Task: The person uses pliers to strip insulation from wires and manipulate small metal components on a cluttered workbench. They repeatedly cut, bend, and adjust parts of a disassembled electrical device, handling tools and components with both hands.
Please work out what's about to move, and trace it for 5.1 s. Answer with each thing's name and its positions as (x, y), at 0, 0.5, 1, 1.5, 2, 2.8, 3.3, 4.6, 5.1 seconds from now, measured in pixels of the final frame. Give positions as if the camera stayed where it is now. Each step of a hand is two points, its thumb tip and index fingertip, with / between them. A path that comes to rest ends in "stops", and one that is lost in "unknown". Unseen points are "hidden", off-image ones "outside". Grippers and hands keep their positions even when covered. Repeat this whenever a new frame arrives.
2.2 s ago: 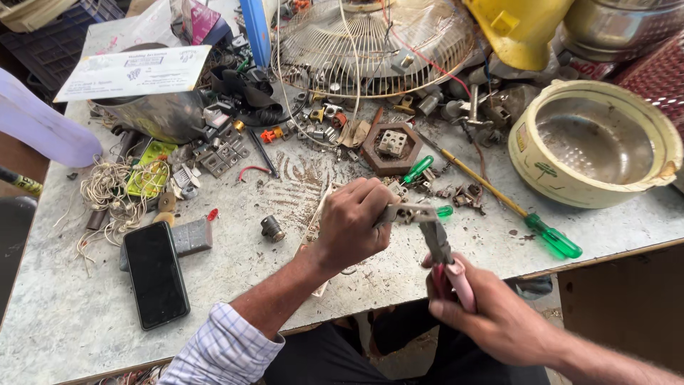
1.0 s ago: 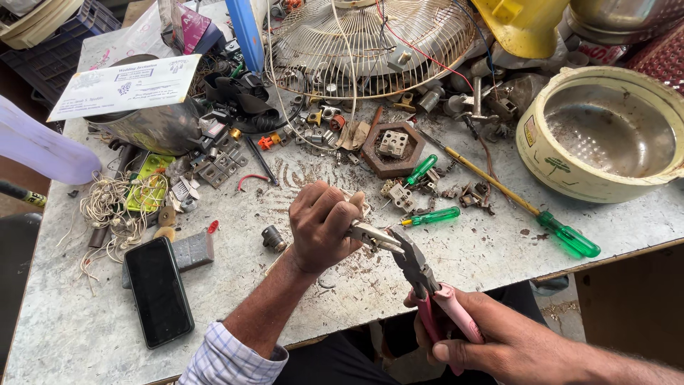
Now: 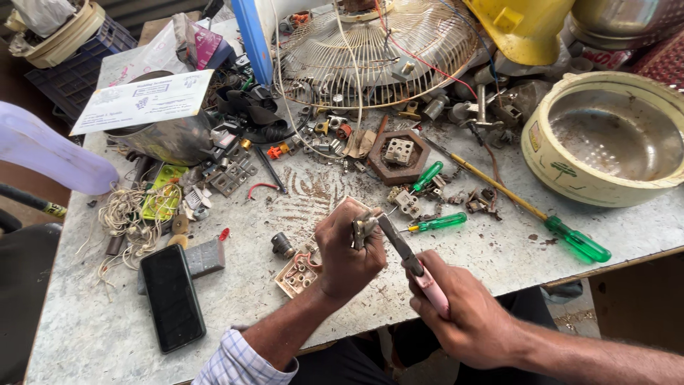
pink-handled combination pliers: (418, 272) (435, 202) (462, 198) (451, 264) (449, 290) (474, 176) (445, 258) (448, 177) (430, 284)
small grey metal pliers: (359, 231) (368, 221) (392, 222) (382, 228) (378, 236) (395, 219) (382, 226) (383, 215) (374, 221)
small brass terminal piece: (369, 224) (376, 205) (402, 205) (399, 218) (394, 238) (409, 203) (398, 215) (393, 199) (385, 205)
left hand: (373, 217)/(364, 226) (408, 242)/(382, 252) (422, 254)/(393, 260) (384, 225)/(377, 229) (371, 216)/(361, 225) (418, 264)/(393, 257) (391, 228)/(378, 233) (417, 250)/(389, 251) (385, 221)/(375, 226)
right hand: (414, 301)/(415, 279) (442, 191)/(452, 178) (469, 182)/(480, 162) (445, 307)/(445, 292) (458, 350)/(448, 315) (474, 149)/(494, 134) (437, 285)/(437, 259) (449, 160)/(466, 138) (427, 324)/(424, 305)

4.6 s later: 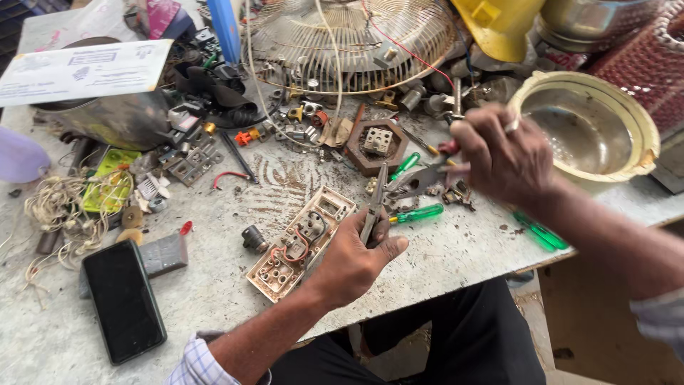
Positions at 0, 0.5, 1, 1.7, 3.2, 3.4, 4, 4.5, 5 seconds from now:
pink-handled combination pliers: (442, 168) (421, 276) (423, 264) (417, 238) (415, 212) (419, 213) (409, 219) (399, 225) (399, 225)
small grey metal pliers: (375, 206) (365, 212) (366, 212) (360, 207) (359, 213) (377, 216) (380, 221) (382, 214) (384, 220)
small brass terminal piece: (386, 189) (377, 195) (382, 196) (368, 188) (367, 201) (387, 195) (399, 205) (397, 196) (402, 203)
left hand: (409, 242)/(380, 243) (377, 212)/(367, 217) (374, 215)/(361, 221) (388, 214)/(371, 229) (384, 223)/(364, 234) (395, 233)/(382, 232) (397, 234)/(380, 238) (402, 235)/(385, 232) (400, 231)/(384, 232)
right hand: (444, 151)/(462, 129) (420, 316)/(415, 297) (428, 322)/(404, 294) (416, 260)/(417, 241) (424, 239)/(434, 195) (424, 239)/(433, 196) (405, 216)/(395, 214) (405, 212)/(403, 198) (408, 213)/(403, 224)

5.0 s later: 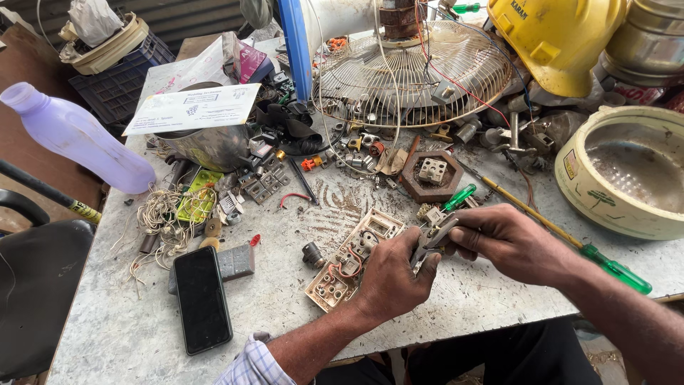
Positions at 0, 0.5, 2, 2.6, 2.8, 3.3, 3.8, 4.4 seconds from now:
small grey metal pliers: (427, 243) (424, 233) (418, 235) (427, 250) (423, 245) (414, 236) stops
small brass terminal piece: (446, 227) (438, 217) (430, 217) (446, 232) (439, 229) (423, 215) (436, 225) (431, 220)
right hand: (451, 236)/(446, 247) (445, 229)/(441, 220) (448, 228)/(439, 214) (452, 244)/(444, 259) (448, 243)/(440, 247) (439, 228)/(433, 212) (438, 232)/(432, 240) (438, 230)/(439, 223)

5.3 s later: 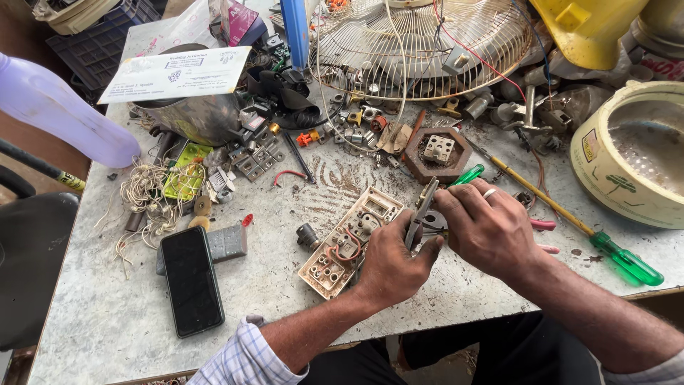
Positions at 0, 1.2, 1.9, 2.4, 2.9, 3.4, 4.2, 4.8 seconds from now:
pink-handled combination pliers: (440, 225) (440, 225) (440, 225) (440, 225) (440, 225) (440, 225) (464, 226) (495, 205)
small grey metal pliers: (419, 216) (420, 221) (423, 222) (423, 219) (421, 224) (424, 221) (420, 224) (420, 230)
small brass terminal piece: (431, 195) (433, 198) (440, 203) (436, 198) (436, 206) (439, 204) (430, 207) (432, 215)
left hand: (442, 241)/(430, 236) (445, 244)/(433, 238) (446, 245)/(432, 238) (445, 244)/(431, 240) (444, 244)/(432, 240) (451, 241)/(432, 238) (443, 245)/(427, 248) (445, 245)/(423, 256)
right hand: (449, 213)/(439, 195) (451, 215)/(442, 198) (446, 216)/(434, 219) (445, 214)/(441, 196) (444, 207)/(434, 223) (445, 216)/(441, 207) (468, 245)/(466, 204) (494, 222)/(497, 205)

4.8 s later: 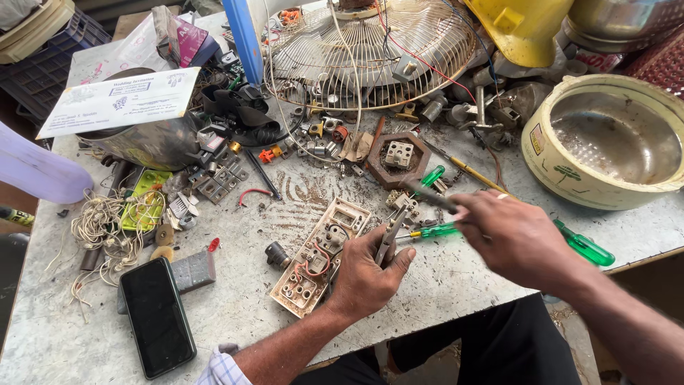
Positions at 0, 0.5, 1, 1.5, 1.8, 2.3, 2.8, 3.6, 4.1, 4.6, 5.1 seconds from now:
pink-handled combination pliers: (455, 207) (463, 278) (464, 292) (466, 296) (466, 294) (448, 292) (460, 225) (482, 251) (481, 258) (485, 249) (475, 225)
small grey metal pliers: (388, 240) (396, 239) (399, 242) (401, 243) (401, 244) (394, 243) (388, 230) (389, 233) (395, 238) (397, 241) (396, 234)
small brass terminal piece: (398, 224) (410, 222) (412, 232) (416, 231) (415, 234) (403, 230) (397, 215) (400, 216) (410, 222) (411, 224) (410, 216)
left hand: (412, 252)/(393, 265) (418, 251)/(401, 254) (407, 246)/(400, 246) (404, 248)/(397, 247) (403, 248)/(394, 250) (407, 244)/(398, 254) (425, 258)/(399, 263) (411, 250)/(392, 258) (414, 254)/(400, 262) (415, 255)/(407, 260) (414, 250)/(397, 261)
right hand: (457, 224)/(458, 207) (464, 306)/(448, 291) (470, 322)/(450, 314) (467, 324)/(450, 322) (470, 325)/(457, 322) (431, 315)/(421, 300) (465, 225)/(468, 197) (496, 273)/(486, 274) (490, 285)/(470, 275) (488, 274)/(480, 267) (496, 236)/(475, 192)

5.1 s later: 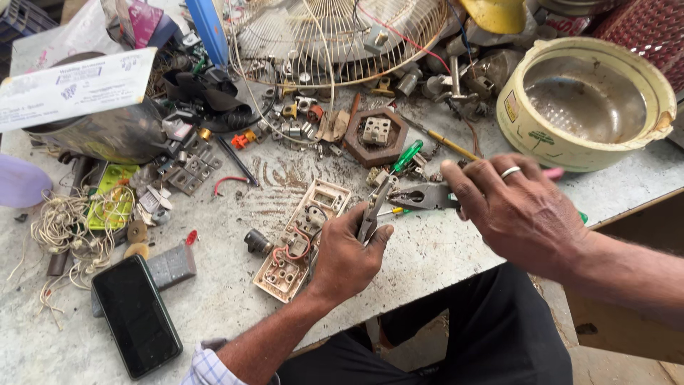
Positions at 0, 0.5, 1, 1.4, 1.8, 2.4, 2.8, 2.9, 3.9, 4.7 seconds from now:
pink-handled combination pliers: (449, 197) (461, 228) (453, 216) (445, 204) (476, 237) (460, 254) (445, 198) (431, 196) (444, 221) (444, 220)
small grey metal pliers: (372, 213) (374, 224) (373, 221) (368, 217) (379, 234) (366, 247) (364, 222) (356, 220) (362, 228) (339, 211)
small brass terminal piece: (385, 194) (386, 208) (385, 203) (380, 200) (394, 227) (382, 249) (377, 206) (368, 202) (375, 212) hidden
left hand: (391, 228)/(375, 240) (393, 234)/(381, 241) (390, 231)/(386, 234) (388, 228)/(375, 242) (397, 234)/(383, 243) (382, 231)/(365, 248) (381, 222)/(367, 236) (377, 224)/(361, 241) (383, 229)/(371, 243) (373, 221)/(350, 236)
right hand: (469, 206)/(446, 164) (474, 247)/(462, 250) (462, 223)/(435, 197) (468, 209)/(436, 168) (482, 259)/(456, 245) (468, 282)/(462, 274) (454, 201)/(439, 160) (449, 193)/(435, 152) (451, 232)/(430, 206) (464, 220)/(435, 189)

